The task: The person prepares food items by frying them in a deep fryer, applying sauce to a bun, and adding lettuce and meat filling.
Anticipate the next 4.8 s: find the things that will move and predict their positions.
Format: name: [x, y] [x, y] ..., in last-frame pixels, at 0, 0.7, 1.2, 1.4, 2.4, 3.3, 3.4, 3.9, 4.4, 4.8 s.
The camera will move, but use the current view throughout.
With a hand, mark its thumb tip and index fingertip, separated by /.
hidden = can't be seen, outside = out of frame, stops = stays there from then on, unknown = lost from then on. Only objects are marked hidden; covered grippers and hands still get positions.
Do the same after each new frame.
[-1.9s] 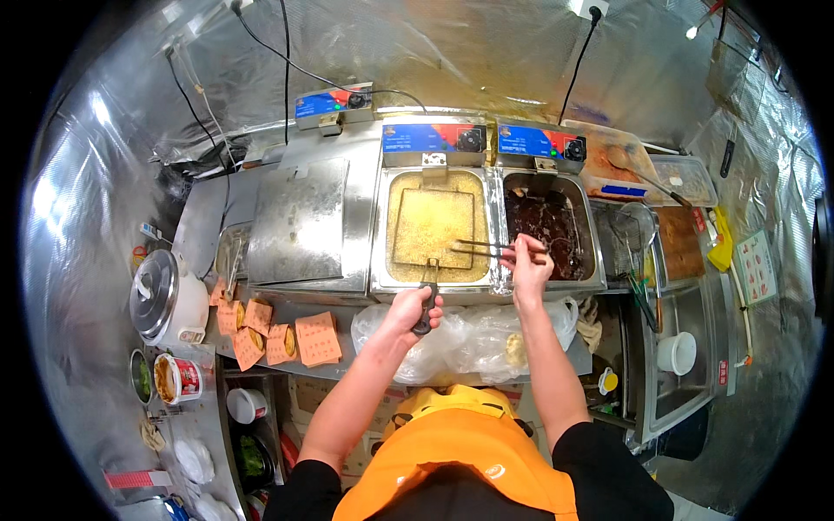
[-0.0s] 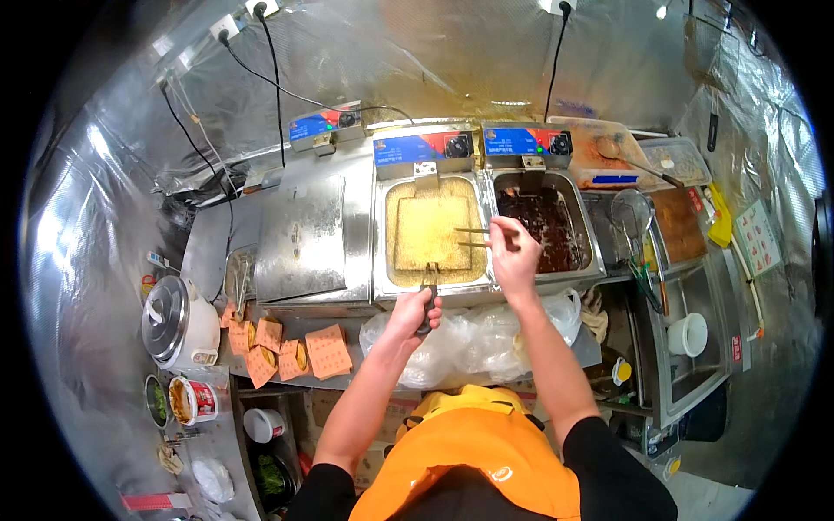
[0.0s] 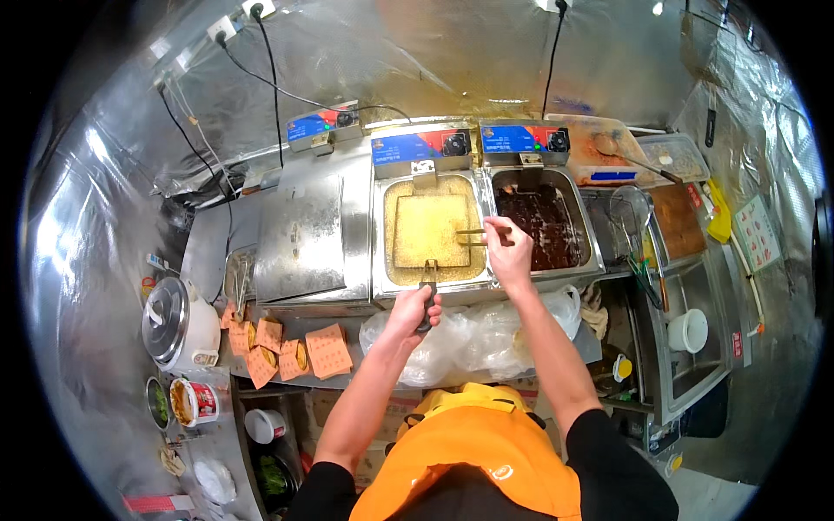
pair of long dark chopsticks: [486, 237] [514, 233] [497, 247] [470, 244] [465, 235] [460, 226] [491, 223] [471, 258] [457, 240] [449, 232]
right hand: [488, 224]/[486, 218] [531, 223]/[532, 212] [508, 233]/[506, 227] [486, 232]/[483, 230] [478, 218]/[475, 215] [467, 211]/[464, 208] [500, 207]/[498, 203] [490, 246]/[487, 242] [462, 226]/[460, 220] [454, 236]/[452, 231]

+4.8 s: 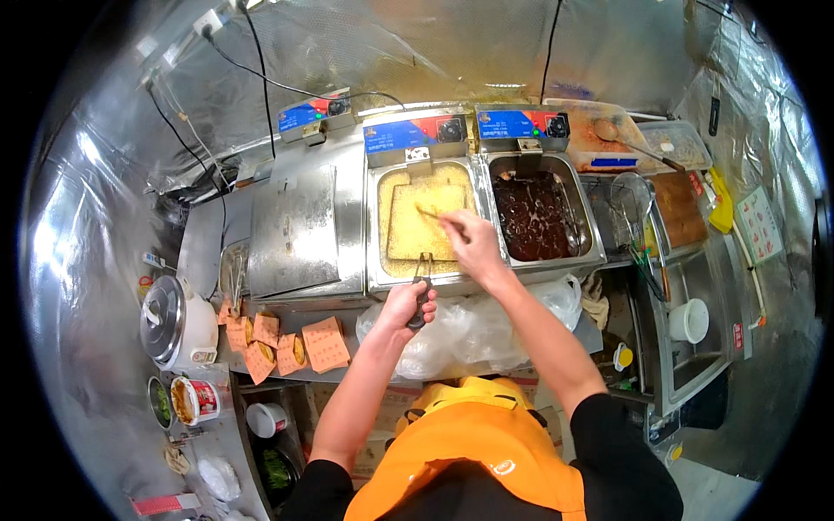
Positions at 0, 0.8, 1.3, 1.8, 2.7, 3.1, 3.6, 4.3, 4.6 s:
pair of long dark chopsticks: [442, 219] [481, 247] [470, 214] [483, 217] [501, 215] [496, 216] [469, 226] [461, 224] [446, 222]
right hand: [447, 223]/[445, 218] [491, 236]/[488, 234] [484, 202]/[482, 198] [499, 200]/[497, 199] [536, 204]/[533, 197] [522, 208]/[521, 201] [477, 210]/[474, 207] [473, 214]/[469, 211] [457, 214]/[454, 209]

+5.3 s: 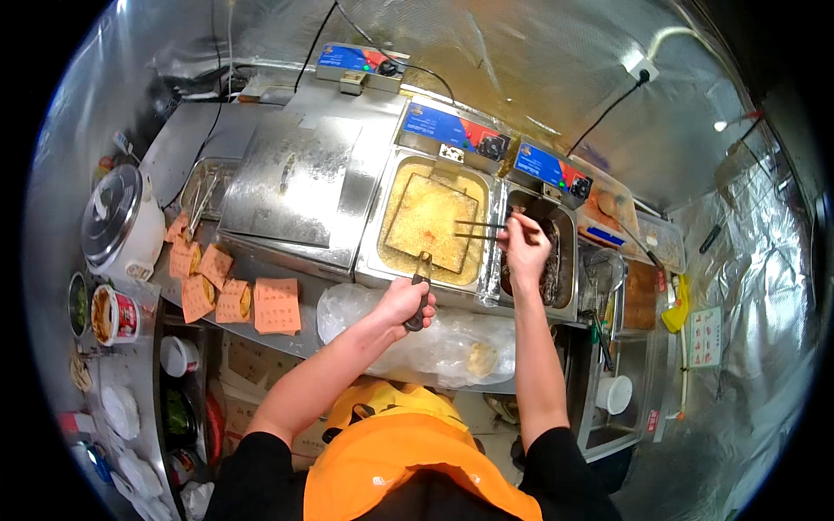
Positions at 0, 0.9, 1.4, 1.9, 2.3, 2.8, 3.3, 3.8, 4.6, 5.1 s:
wire fry basket of meat pieces: [430, 223] [432, 221] [429, 219] [433, 213] [433, 214] [434, 206] [436, 212] [433, 206] [436, 208] [432, 214]
pair of long dark chopsticks: [493, 231] [487, 247] [495, 262] [543, 266] [571, 257] [560, 244] [579, 276] [554, 261] [532, 250] [541, 232]
left hand: [427, 285]/[427, 292] [420, 281]/[421, 290] [416, 274]/[416, 282] [415, 267]/[414, 278] [418, 266]/[417, 277] [415, 266]/[416, 278] [414, 272]/[414, 281] [414, 291]/[416, 305] [428, 290]/[425, 300] [415, 279]/[415, 290]
right hand: [515, 219]/[511, 217] [501, 244]/[501, 240] [514, 255]/[514, 249] [566, 278]/[566, 266] [592, 269]/[587, 256] [554, 230]/[553, 229] [587, 273]/[584, 269] [568, 267]/[567, 257] [555, 250]/[549, 245] [554, 240]/[553, 231]

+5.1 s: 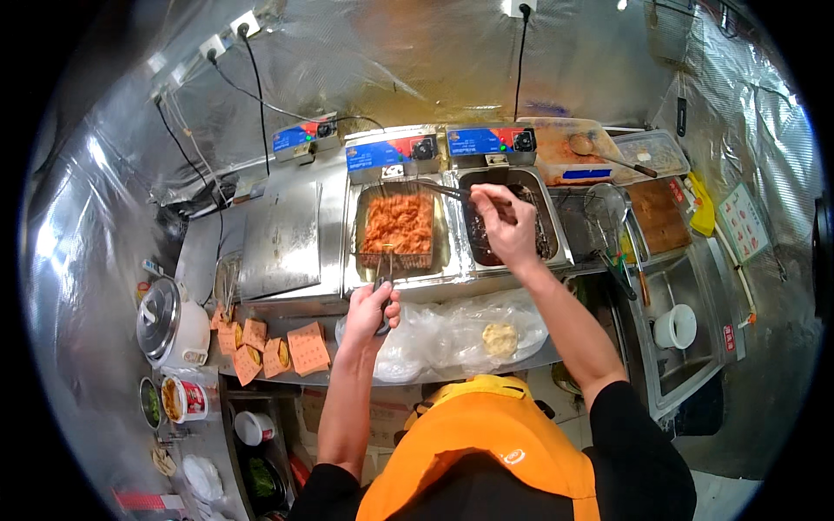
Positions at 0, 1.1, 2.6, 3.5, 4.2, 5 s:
wire fry basket of meat pieces: [397, 227] [508, 199] stops
pair of long dark chopsticks: [463, 195] [664, 241] hidden hidden hidden hidden
empty wire fry basket: hidden hidden [389, 124] [412, 185] [398, 154] [415, 160]
green-handled tongs: [619, 271] [619, 271] [604, 248] [463, 280] [448, 251] [440, 258]
round yellow bun: hidden [425, 233] [425, 233] [425, 233] [415, 236] [408, 243]
left hand: [386, 281]/[389, 290] [516, 224]/[529, 229] [429, 245]/[434, 248] [401, 317]/[404, 317] [404, 302]/[405, 300] [416, 301]/[417, 299]
right hand: [477, 196]/[475, 189] [688, 255]/[681, 250] [599, 266]/[618, 257] [481, 308]/[487, 278] [485, 267]/[463, 246] [466, 274]/[465, 262]

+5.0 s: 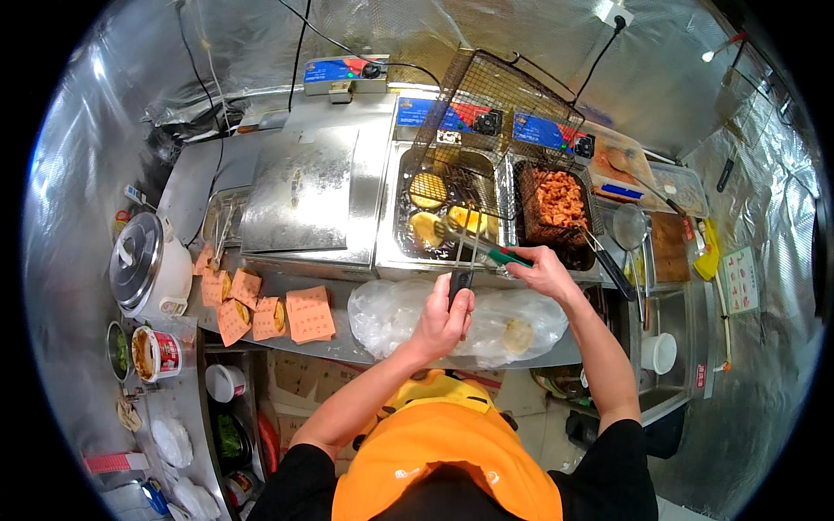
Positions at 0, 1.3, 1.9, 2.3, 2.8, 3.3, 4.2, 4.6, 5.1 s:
empty wire fry basket: [495, 138] [449, 201] [453, 203] [449, 213] [437, 206] [437, 206] hidden hidden hidden
green-handled tongs: [487, 246] [520, 263] [528, 246] [471, 232] [432, 246] [432, 246] hidden hidden hidden
split bun in an orange paper sleeve: [215, 285] [215, 285] [215, 285] [215, 285] [215, 285] [227, 287] [216, 283] [163, 311] [148, 412]
round steel cooker lid: [136, 260] [136, 260] [136, 260] [136, 260] [136, 260] [136, 260] [232, 173] [228, 196] [227, 195]
left hand: [467, 293]/[466, 290] [458, 287]/[461, 297] [459, 266]/[463, 275] [463, 270]/[471, 278] [338, 331]/[338, 315] [236, 300]/[230, 267] [225, 293]/[223, 268] [187, 323]/[174, 302] [166, 408]/[160, 400]
right hand: [509, 269]/[506, 254] [522, 277]/[518, 269] [529, 267]/[529, 259] [476, 249]/[489, 247] [530, 271]/[543, 262] [248, 285]/[246, 269] [231, 149]/[242, 145] [223, 178]/[231, 168] [175, 349]/[175, 346]

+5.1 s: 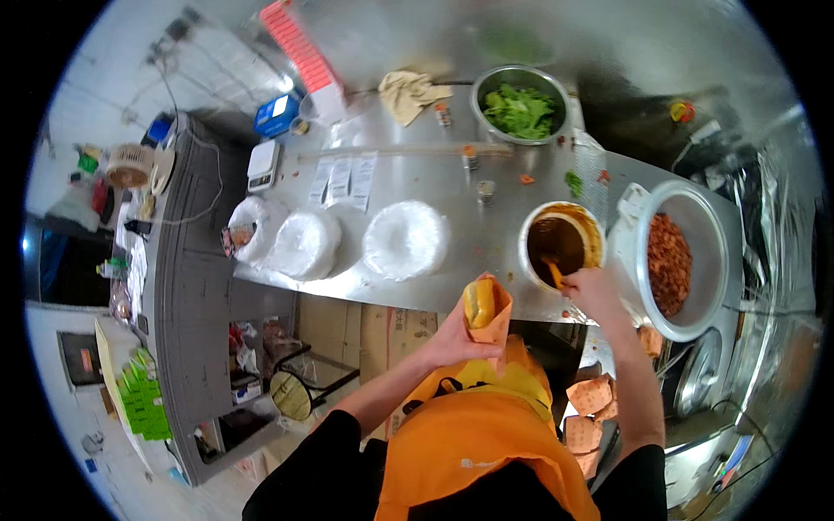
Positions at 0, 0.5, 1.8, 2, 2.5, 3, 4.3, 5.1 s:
split bun in an orange paper sleeve: [486, 309] [489, 261] [539, 231] [523, 225] [477, 216] [488, 223] [509, 125] [571, 143]
orange-handled sauce brush: [556, 274] [563, 229] [581, 229] [596, 236] [547, 259] stops
long steel tongs: hidden hidden hidden hidden [673, 355] [716, 328] [591, 176] [636, 193]
green lettuce leaf: hidden hidden hidden hidden hidden hidden [505, 90] [583, 96]
left hand: [501, 351]/[494, 283] [512, 311]/[496, 234] [541, 261]/[530, 195] [525, 255]/[513, 193] [488, 239]/[476, 189] [504, 260]/[485, 203] [541, 157]/[496, 96] [571, 183]/[565, 103]
right hand: [565, 292]/[566, 285] [554, 235]/[562, 237] [583, 222]/[582, 225] [606, 228]/[600, 233] [668, 359]/[668, 375] [697, 358]/[691, 354] [628, 242]/[633, 227] [648, 268]/[647, 260]

